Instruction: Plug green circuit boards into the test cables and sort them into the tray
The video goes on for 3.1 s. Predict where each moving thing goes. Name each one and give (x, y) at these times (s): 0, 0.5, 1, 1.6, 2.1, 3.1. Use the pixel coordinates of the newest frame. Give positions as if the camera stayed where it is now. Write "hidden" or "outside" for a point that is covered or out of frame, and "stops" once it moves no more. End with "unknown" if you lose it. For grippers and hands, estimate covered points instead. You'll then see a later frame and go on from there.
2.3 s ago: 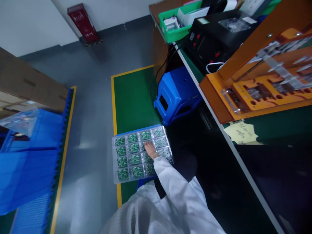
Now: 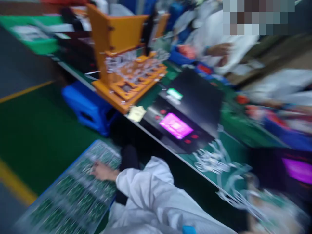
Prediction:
bunch of green circuit boards: hidden hidden (288, 227) (290, 172) (265, 140) (244, 115)

